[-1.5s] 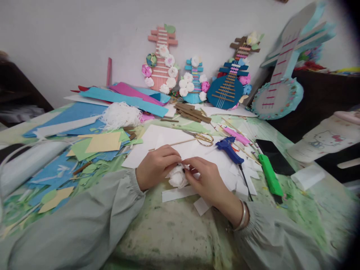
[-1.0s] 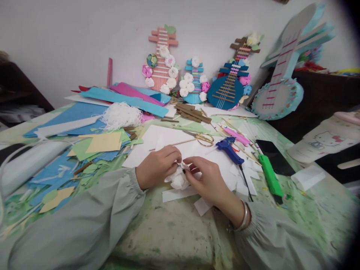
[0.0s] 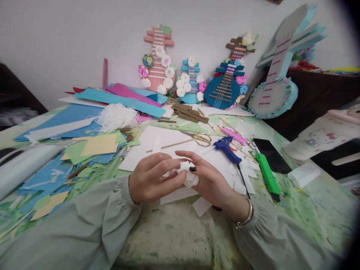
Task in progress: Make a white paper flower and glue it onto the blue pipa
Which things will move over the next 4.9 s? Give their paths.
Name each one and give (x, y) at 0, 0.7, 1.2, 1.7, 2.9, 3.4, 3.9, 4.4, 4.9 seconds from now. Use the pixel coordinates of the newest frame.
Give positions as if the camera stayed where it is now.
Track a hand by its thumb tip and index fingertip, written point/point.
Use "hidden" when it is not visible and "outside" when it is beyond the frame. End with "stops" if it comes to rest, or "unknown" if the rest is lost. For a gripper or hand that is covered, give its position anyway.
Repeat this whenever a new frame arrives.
white paper flower: (188, 175) (188, 174) (193, 164) (189, 168) (189, 176) (190, 178) (180, 165) (179, 181) (180, 184)
left hand: (182, 172)/(184, 174) (181, 172)/(190, 169) (177, 159)/(180, 153) (178, 159)/(186, 158) (186, 172)/(189, 171) (187, 178)/(190, 175) (172, 153)/(174, 150) (174, 164)/(178, 160) (180, 166)/(182, 166)
right hand: (191, 171)/(180, 153) (192, 170)/(180, 154) (201, 152)/(189, 151) (194, 156)/(186, 155) (190, 162)/(183, 159) (188, 163)/(182, 160) (191, 154)/(181, 157) (222, 150)/(233, 143) (228, 153)/(234, 148)

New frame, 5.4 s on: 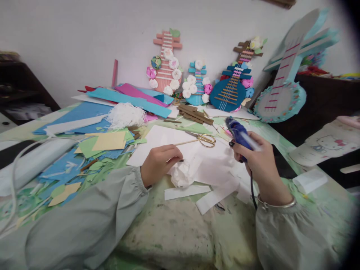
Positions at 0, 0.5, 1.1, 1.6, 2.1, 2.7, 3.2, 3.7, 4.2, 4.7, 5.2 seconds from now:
white paper flower: (182, 175) (184, 168) (184, 169) (184, 168) (182, 166) (182, 165) (183, 165) (190, 157) (190, 158) (190, 159) (188, 162)
blue hot glue gun: (238, 137) (223, 152) (219, 155) (220, 155) (223, 152) (236, 149) (237, 153) stops
left hand: (181, 156)/(183, 161) (179, 154)/(181, 159) (180, 156)/(181, 160) (179, 155)/(181, 160) (178, 153)/(180, 157) (178, 153)/(180, 156) (176, 153)/(177, 155) (180, 149)/(177, 148) (181, 152)/(186, 154) (182, 155)/(188, 155) (182, 157)/(189, 157)
right hand: (232, 144)/(236, 141) (218, 163)/(220, 170) (212, 167)/(217, 172) (213, 167)/(219, 172) (216, 164)/(220, 167) (232, 154)/(240, 152) (182, 180)/(188, 154) (193, 156)/(193, 147) (191, 159)/(190, 143) (194, 161)/(187, 145) (194, 162)/(186, 147)

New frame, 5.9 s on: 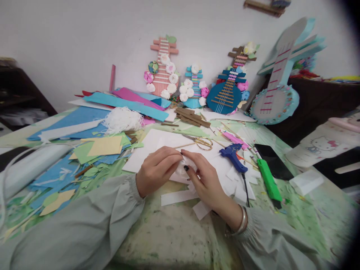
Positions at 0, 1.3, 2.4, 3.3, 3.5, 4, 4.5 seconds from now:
white paper flower: (184, 167) (190, 178) (198, 165) (191, 163) (188, 165) (186, 171) (171, 180)
left hand: (178, 161)/(185, 161) (184, 172)/(180, 182) (193, 175)/(189, 157) (170, 145)/(172, 140) (169, 145)/(172, 141) (172, 149)/(177, 146) (176, 152)/(180, 150)
right hand: (190, 167)/(181, 152) (193, 163)/(180, 158) (206, 152)/(198, 147) (202, 169)/(197, 148) (196, 174)/(194, 149) (183, 177)/(180, 158) (183, 174)/(178, 167)

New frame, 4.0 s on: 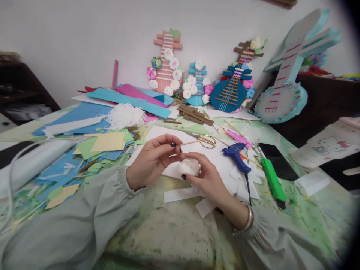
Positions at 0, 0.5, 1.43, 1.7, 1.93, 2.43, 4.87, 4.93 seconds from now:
white paper flower: (190, 169) (174, 178) (189, 174) (190, 178) (188, 176) (186, 170) (184, 165) (184, 165)
left hand: (176, 146)/(181, 143) (180, 149)/(184, 147) (190, 159)/(191, 151) (194, 165)/(198, 159) (199, 184)/(200, 170) (198, 181)/(198, 165) (183, 165)/(191, 151) (182, 168)/(192, 151)
right hand: (186, 175)/(184, 155) (186, 171)/(181, 164) (195, 166)/(195, 167) (195, 167)/(191, 167) (193, 168)/(191, 169) (196, 166)/(195, 169) unknown

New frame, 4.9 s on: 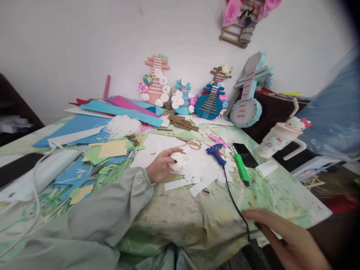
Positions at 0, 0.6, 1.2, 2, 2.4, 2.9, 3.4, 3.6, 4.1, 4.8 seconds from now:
white paper flower: (179, 161) (183, 168) (185, 172) (185, 168) (181, 164) (164, 146) (154, 146) (152, 148) (158, 150) (162, 155)
thin wooden stick: (175, 147) (175, 147) (175, 147) (175, 147) (175, 147) (181, 143) (174, 139) (186, 133) (187, 141) (172, 148)
left hand: (178, 162)/(184, 151) (185, 180)/(192, 160) (188, 185)/(190, 160) (191, 177)/(193, 159) (186, 174)/(186, 156) (158, 137)/(168, 135) (150, 134)/(162, 133) (151, 135)/(160, 137) (157, 137)/(165, 140) (163, 140)/(168, 146)
right hand: (245, 223)/(236, 213) (192, 172)/(188, 166) (194, 172)/(191, 167) (194, 179)/(191, 166) (205, 175)/(202, 164) (190, 141)/(187, 142) (190, 141)/(185, 140) (200, 146)/(194, 143) (200, 160)/(195, 152) (184, 173)/(180, 158)

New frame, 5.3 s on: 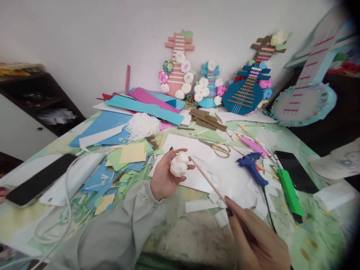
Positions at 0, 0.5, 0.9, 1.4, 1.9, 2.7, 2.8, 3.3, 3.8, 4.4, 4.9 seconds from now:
white paper flower: (179, 165) (186, 170) (190, 175) (193, 178) (195, 183) (198, 187) (199, 187) (199, 182) (199, 186) (205, 195) (210, 203)
thin wooden stick: (209, 181) (217, 196) (218, 199) (220, 205) (223, 210) (227, 214) (226, 214) (226, 211) (225, 215) (236, 219) (248, 231)
left hand: (176, 150)/(187, 150) (182, 153)/(195, 154) (190, 161)/(201, 162) (189, 168)/(204, 171) (194, 192)/(210, 176) (205, 212)/(216, 178) (206, 211)/(217, 177) (207, 206)/(211, 166) (208, 210)/(216, 177) (205, 213)/(222, 187) (204, 210)/(227, 200)
right hand: (232, 215)/(226, 199) (247, 231)/(239, 217) (253, 235)/(241, 220) (252, 238)/(241, 223) (245, 231)/(237, 223) (246, 234)/(238, 228) (245, 234)/(237, 227) (245, 237)/(237, 226) (243, 237)/(235, 227) (258, 241)/(250, 233) (280, 258)/(273, 247)

